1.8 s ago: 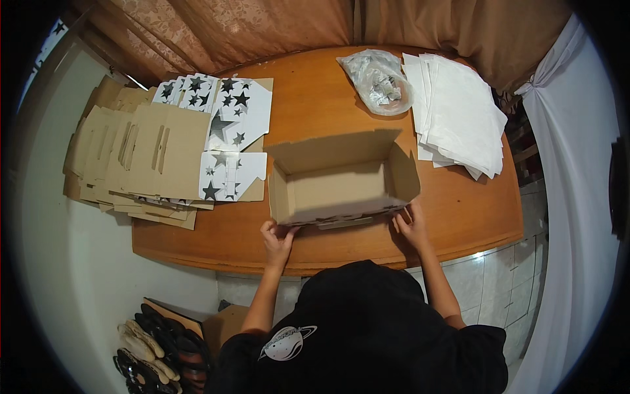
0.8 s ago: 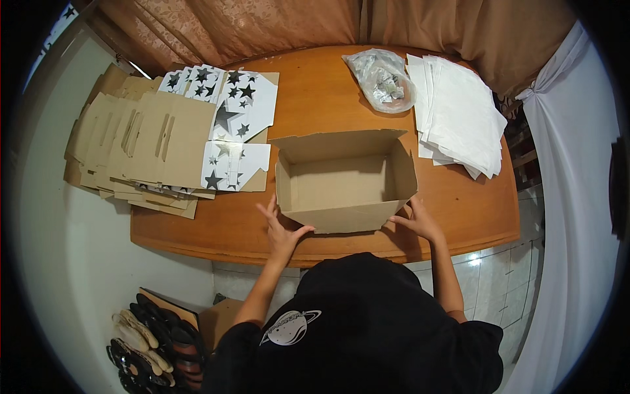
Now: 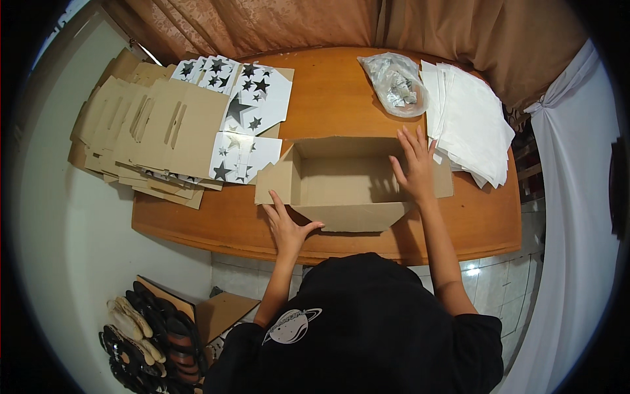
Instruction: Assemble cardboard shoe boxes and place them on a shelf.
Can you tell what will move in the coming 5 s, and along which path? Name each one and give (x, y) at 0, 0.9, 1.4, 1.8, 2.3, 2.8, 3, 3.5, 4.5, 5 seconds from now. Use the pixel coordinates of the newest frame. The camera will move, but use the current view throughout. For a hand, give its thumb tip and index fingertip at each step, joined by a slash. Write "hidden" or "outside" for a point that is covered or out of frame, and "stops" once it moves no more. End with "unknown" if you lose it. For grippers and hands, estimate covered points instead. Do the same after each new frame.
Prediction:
star-patterned cardboard shoe box: (352, 183) (352, 187) (354, 181) (353, 180) (352, 180) (351, 183) (351, 182) (351, 176) (355, 180) (358, 153)
left hand: (322, 224)/(268, 192) (335, 226)/(321, 193) (359, 222)/(351, 176) (360, 225)/(340, 169) (360, 225)/(338, 171) (322, 236)/(313, 196) (317, 239)/(312, 197) (313, 190)/(290, 171) (309, 211)/(276, 182) (320, 147)/(310, 128)
right hand: (395, 157)/(400, 133) (432, 190)/(455, 176) (363, 220)/(380, 186) (369, 200)/(383, 172) (363, 206)/(380, 181) (388, 235)/(391, 199) (391, 240)/(390, 201) (393, 184)/(421, 161) (421, 195)/(441, 175) (418, 131)/(439, 117)

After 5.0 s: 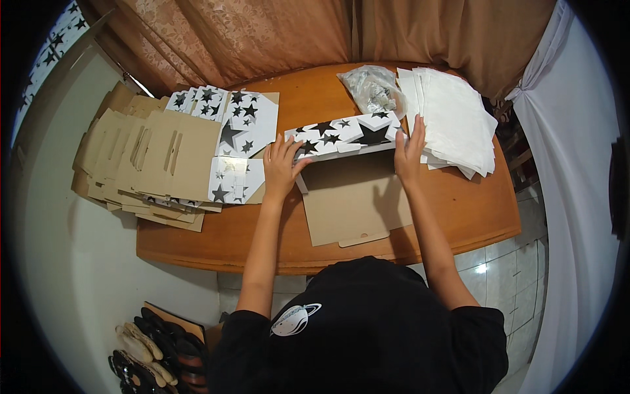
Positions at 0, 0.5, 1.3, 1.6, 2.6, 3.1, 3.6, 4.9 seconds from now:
star-patterned cardboard shoe box: (346, 163) (343, 145) (338, 182) stops
white tissue paper sheet: (458, 120) (458, 120) (458, 120) (458, 120) (458, 120) (456, 117) (443, 134) (336, 168)
left hand: (309, 159)/(298, 144) (311, 174)/(306, 163) (371, 222)/(373, 208) (344, 198)/(340, 180) (379, 168)/(377, 153) (426, 163)/(431, 138) (416, 106)/(406, 108) (351, 184)/(351, 158)
right hand: (398, 133)/(417, 116) (337, 206)/(344, 175) (395, 172)/(376, 168) (378, 184)/(362, 169) (390, 182)/(384, 165) (437, 166)/(445, 144) (437, 182)/(436, 160) (355, 174)/(346, 150)

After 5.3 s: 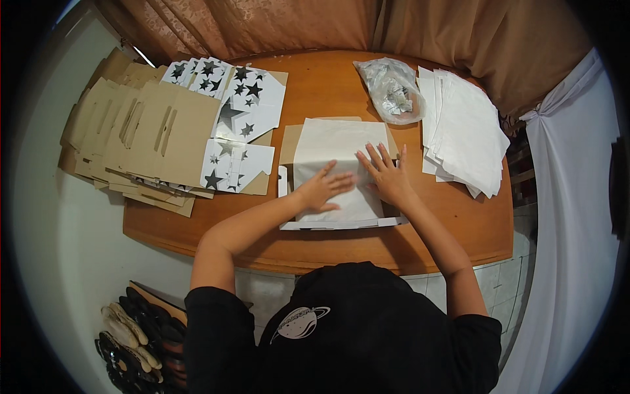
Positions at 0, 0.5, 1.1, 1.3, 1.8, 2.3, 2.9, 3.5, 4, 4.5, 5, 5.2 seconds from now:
white tissue paper sheet: (340, 174) (338, 177) (333, 180) (338, 179) (339, 172) (341, 175) (341, 175) (341, 175) (341, 172) (345, 194) stops
small silica gel packet: hidden hidden hidden hidden hidden (382, 112) (351, 154) (308, 212) (308, 212) (308, 212) hidden hidden
left hand: (341, 207)/(351, 183) (341, 222)/(355, 200) (321, 230)/(343, 199) (327, 211)/(346, 184) (343, 166)/(348, 142) (382, 126)/(378, 117) (381, 118)/(376, 109) (281, 139)/(273, 136) (299, 154)/(281, 132) (285, 186)/(302, 184) (300, 198)/(289, 172) (306, 200)/(284, 174)
right hand: (369, 187)/(358, 154) (362, 170)/(358, 143) (370, 209)/(362, 186) (370, 217)/(368, 197) (380, 148)/(376, 139) (387, 115)/(389, 110) (398, 106)/(400, 103) (379, 141)/(391, 128) (377, 149)/(385, 134) (394, 172)/(383, 173) (386, 195)/(393, 174) (373, 203)/(390, 181)

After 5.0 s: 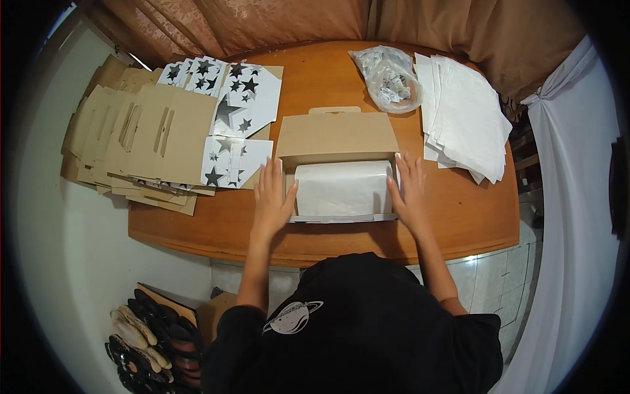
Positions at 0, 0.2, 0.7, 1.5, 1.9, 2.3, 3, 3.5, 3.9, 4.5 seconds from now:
left hand: (298, 190)/(287, 165) (306, 192)/(282, 167) (245, 141)/(278, 133) (311, 216)/(267, 181) (309, 207)/(278, 182) (315, 211)/(301, 198) (328, 210)/(325, 207) (317, 208)/(309, 196) (327, 212)/(325, 204) (329, 213)/(329, 207)
right hand: (386, 183)/(392, 161) (373, 192)/(390, 169) (416, 133)/(401, 124) (368, 214)/(376, 182) (370, 205)/(371, 189) (370, 204)/(372, 188) (371, 203)/(372, 191) (340, 205)/(338, 192) (340, 211)/(338, 195) (342, 203)/(338, 187)

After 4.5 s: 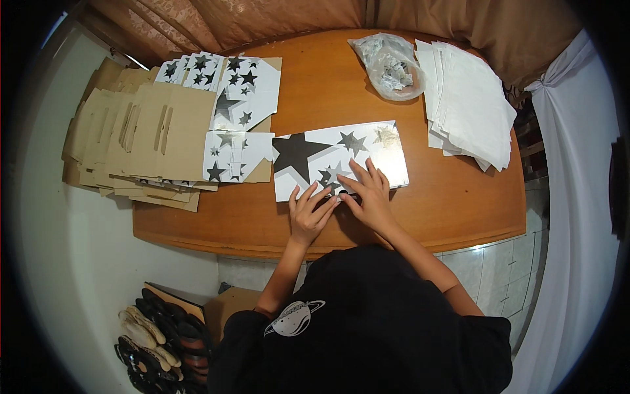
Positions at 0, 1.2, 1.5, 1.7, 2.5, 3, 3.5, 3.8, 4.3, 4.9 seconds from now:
star-patterned cardboard shoe box: (340, 161) (342, 160) (342, 162) (352, 159) (207, 257) (64, 305) hidden hidden hidden hidden
left hand: (334, 205)/(333, 198) (342, 163)/(326, 131) (382, 198)/(402, 144) (387, 202)/(419, 156) (246, 297)/(186, 164) (118, 335)/(70, 301) unknown
right hand: (346, 194)/(342, 178) (391, 142)/(392, 126) (409, 179)/(403, 165) (418, 194)/(417, 178) (310, 177)/(227, 193) (121, 225)/(88, 257) unknown

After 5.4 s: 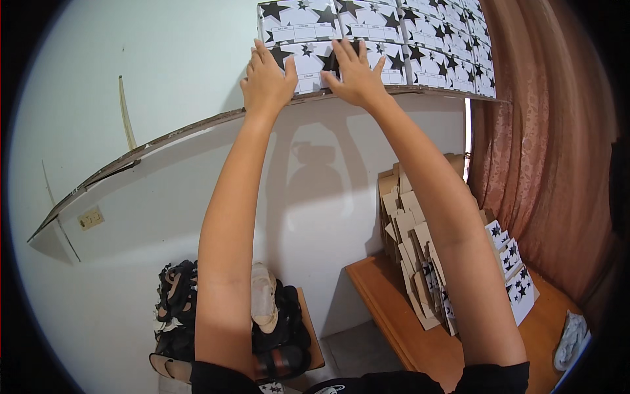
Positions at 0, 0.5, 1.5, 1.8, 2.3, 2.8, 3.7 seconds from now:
left hand: (290, 60)/(257, 45) (285, 49)/(259, 37) (281, 46)/(264, 41) (275, 48)/(261, 38) (276, 54)/(257, 40) (282, 57)/(257, 40) (430, 334)/(430, 316)
right hand: (324, 77)/(335, 43) (315, 67)/(323, 33) (322, 50)/(341, 30) (317, 54)/(335, 33) (316, 52)/(331, 33) (317, 53)/(332, 34) (444, 341)/(455, 326)

